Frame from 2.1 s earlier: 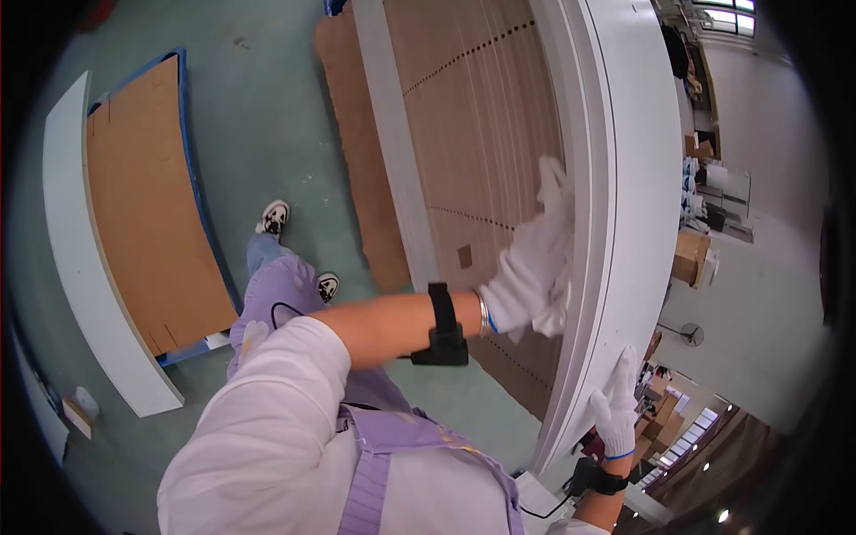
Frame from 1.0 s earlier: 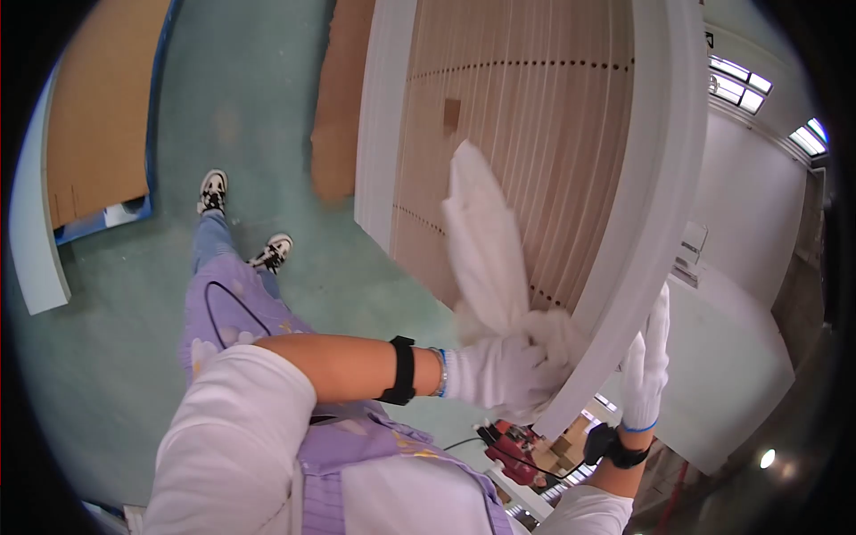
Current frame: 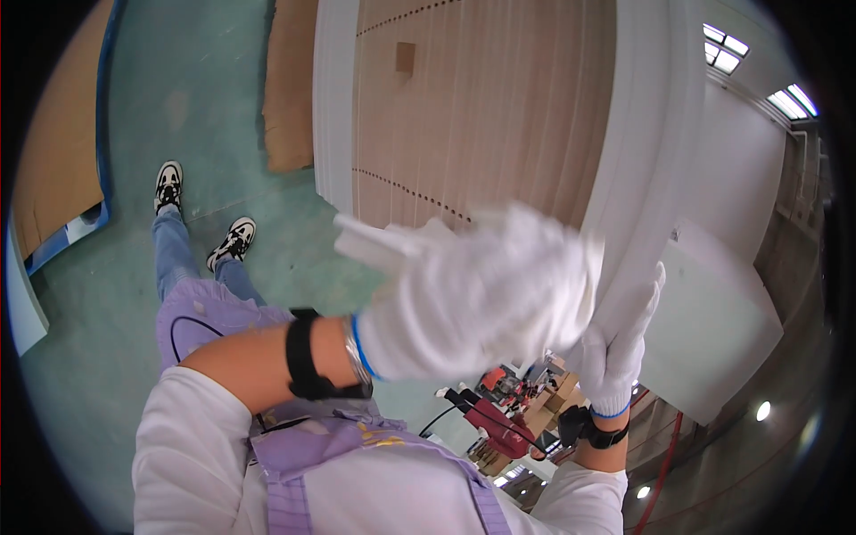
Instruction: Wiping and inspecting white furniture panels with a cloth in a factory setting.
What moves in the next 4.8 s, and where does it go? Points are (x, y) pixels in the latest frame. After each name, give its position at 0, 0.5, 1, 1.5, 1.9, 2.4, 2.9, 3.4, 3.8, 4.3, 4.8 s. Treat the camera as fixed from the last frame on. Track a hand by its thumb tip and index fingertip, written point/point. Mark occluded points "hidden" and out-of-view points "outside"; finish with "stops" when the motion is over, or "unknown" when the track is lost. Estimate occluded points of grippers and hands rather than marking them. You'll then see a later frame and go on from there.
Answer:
white wiping cloth: (515, 254) (516, 234) (555, 185) (529, 422) (589, 259) (643, 124) outside hidden (652, 91) (608, 328) (539, 347)
left hand: (553, 294)/(582, 254) (553, 354)/(562, 337) (596, 170)/(602, 98) (509, 422)/(558, 401) (597, 292)/(631, 277) (647, 140)/(675, 103) unknown
right hand: (596, 331)/(654, 275) (617, 322)/(633, 268) (615, 317)/(629, 272) (624, 323)/(636, 275) (603, 313)/(614, 275) (602, 313)/(617, 275) (574, 330)/(597, 292) (547, 352)/(583, 313) (597, 291)/(629, 267) (610, 325)/(613, 295) (542, 358)/(544, 339)

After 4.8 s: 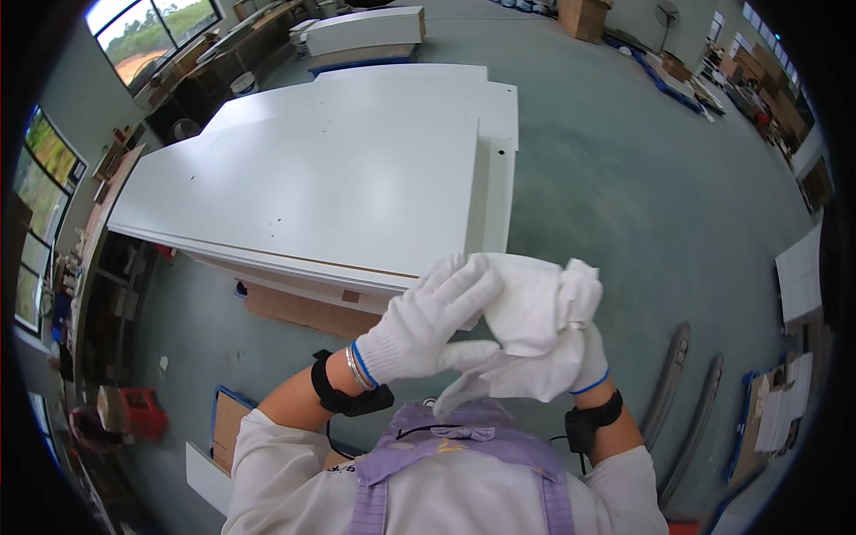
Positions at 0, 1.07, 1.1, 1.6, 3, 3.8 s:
white wiping cloth: (538, 321) (684, 246) (685, 242) (648, 207) (456, 109) (487, 75)
left hand: (486, 336)/(484, 263) (489, 267)/(467, 238) (515, 263)/(496, 235) (566, 194)/(548, 191) (554, 202)/(542, 221) (515, 126)/(498, 135)
right hand: (553, 321)/(538, 304) (701, 218)/(688, 216) (696, 217)/(684, 216) (663, 178)/(653, 178) (464, 114)/(443, 99) (483, 68)/(474, 71)

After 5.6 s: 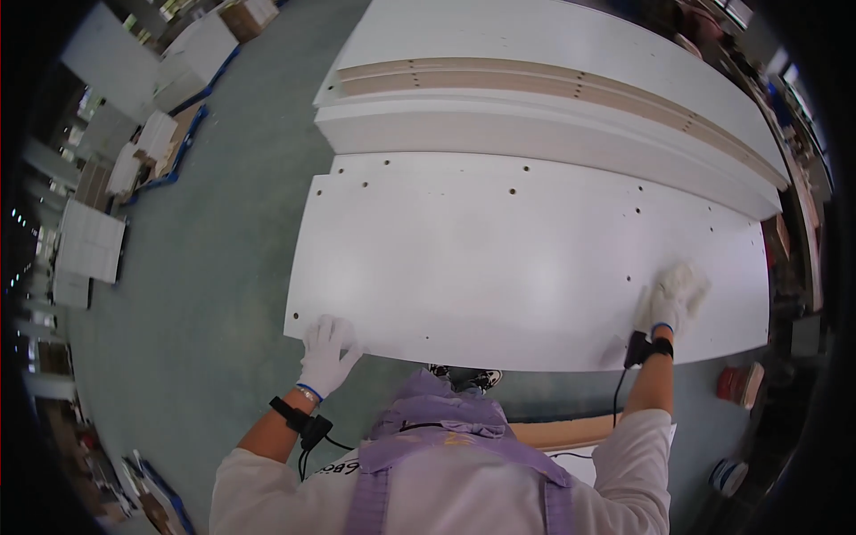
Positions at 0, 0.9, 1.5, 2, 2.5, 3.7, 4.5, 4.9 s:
white wiping cloth: (677, 286) (397, 197) (332, 290) (532, 227) (683, 299) (651, 209) (727, 233) (753, 267)
left hand: (343, 359)/(326, 331) (303, 326)/(291, 318) (294, 334)/(277, 321) (289, 340)/(271, 322) (309, 328)/(289, 305) (525, 331)/(511, 301) (666, 314)/(661, 280) (687, 298)/(684, 272)
right hand: (637, 273)/(653, 265) (398, 221)/(408, 179) (365, 324)/(339, 308) (517, 270)/(518, 237) (654, 325)/(671, 304) (654, 231)/(654, 206) (724, 256)/(727, 238) (739, 269)/(738, 263)

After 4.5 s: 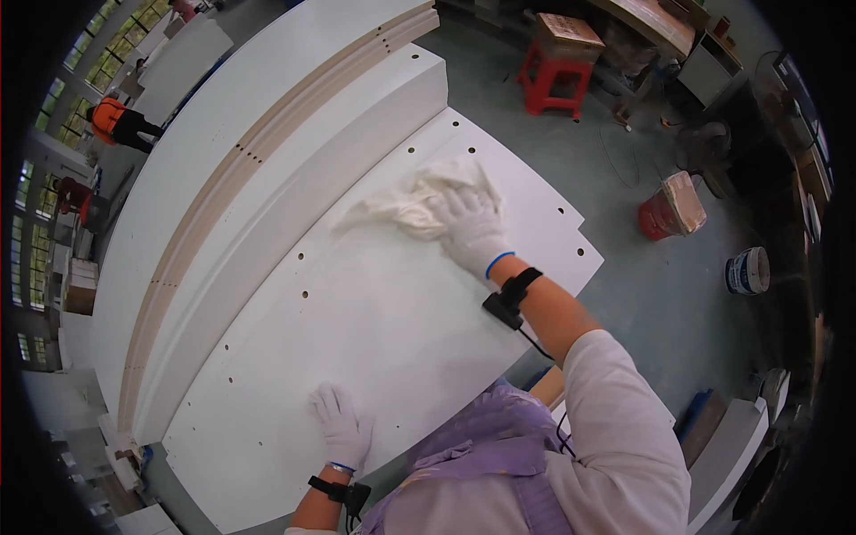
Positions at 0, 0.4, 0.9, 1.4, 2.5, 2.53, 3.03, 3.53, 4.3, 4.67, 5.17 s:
white wiping cloth: (421, 203) (517, 192) (531, 224) (589, 353) (450, 418) (449, 420) (474, 423) (489, 452) (484, 448) (495, 445) (480, 483)
long white panel with holes and a groove: (374, 328) (374, 328) (374, 328) (374, 328) (352, 320) (351, 321) (358, 338) (376, 363) (375, 362) (376, 364) (361, 370)
left hand: (370, 417)/(336, 391) (391, 377)/(364, 352) (370, 377)/(347, 352) (380, 372)/(357, 348) (272, 497)/(279, 485) (272, 497)/(279, 484) (290, 511)/(295, 500) (299, 518)/(308, 505) (310, 521)/(319, 509) outside/(316, 534) outside
right hand: (441, 240)/(429, 208) (471, 243)/(468, 231) (527, 271)/(517, 237) (567, 332)/(576, 339) (444, 382)/(436, 383) (444, 383)/(435, 384) (468, 383)/(463, 388) (485, 423)/(477, 423) (466, 425)/(458, 433) (472, 436)/(475, 434) (453, 452)/(449, 458)

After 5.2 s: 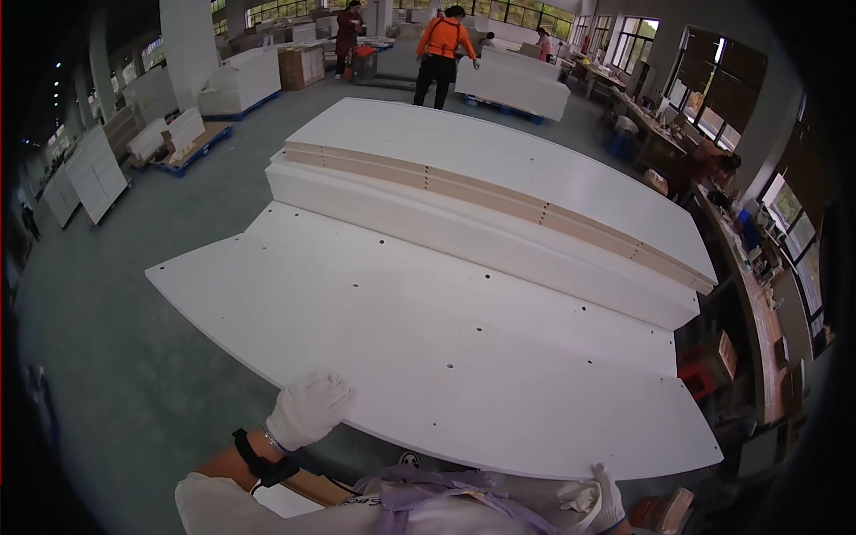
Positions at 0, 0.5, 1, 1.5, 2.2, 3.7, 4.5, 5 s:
white wiping cloth: (578, 502) (617, 382) (646, 299) (456, 246) (221, 171) (663, 301) (731, 354) (718, 412)
long white panel with holes and a groove: (435, 388) (478, 304) (470, 300) (361, 250) (311, 264) (546, 319) (534, 342) (524, 347)
left hand: (338, 408)/(350, 393) (397, 258)/(398, 239) (411, 223)/(411, 202) (262, 166)/(229, 148) (214, 170)/(213, 164) (422, 209)/(393, 192) (373, 209)/(344, 197) (358, 205)/(336, 191)
right hand: (600, 464)/(574, 474) (672, 334)/(648, 349) (642, 271)/(644, 254) (455, 188)/(460, 186) (205, 149)/(212, 148) (674, 279)/(671, 274) (761, 322)/(753, 319) (745, 420)/(747, 413)

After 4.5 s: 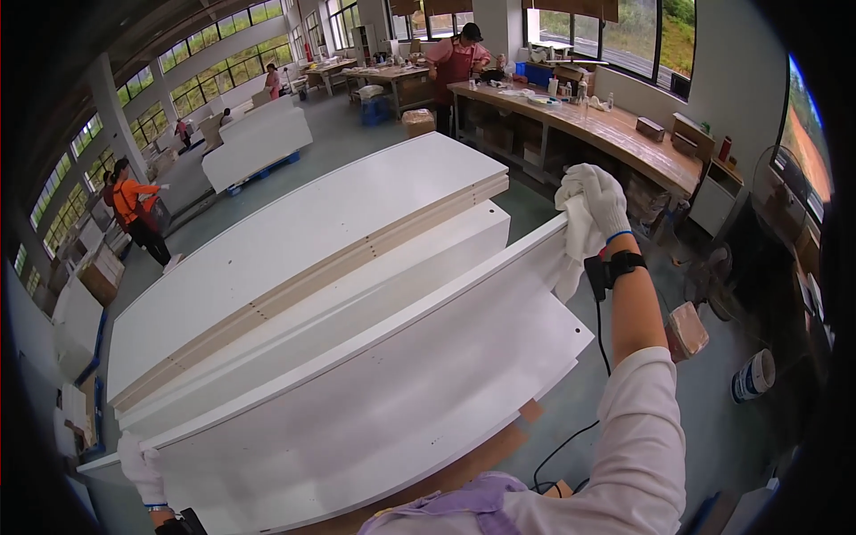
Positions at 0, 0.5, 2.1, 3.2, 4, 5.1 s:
white wiping cloth: (578, 234) (629, 271) hidden hidden hidden (481, 515)
long white panel with holes and a groove: (374, 395) (377, 400) (225, 486) (262, 498) (306, 486) (358, 446)
left hand: (149, 447)/(139, 445) (144, 449)/(135, 444) (173, 478)/(152, 478) (202, 445)/(188, 457) (255, 420)/(257, 442) (247, 428)/(237, 421)
right hand: (584, 170)/(574, 174) (668, 249)/(663, 242) (298, 438)/(295, 437) (313, 461)/(307, 463) (347, 448)/(341, 451) (480, 506)/(474, 508)

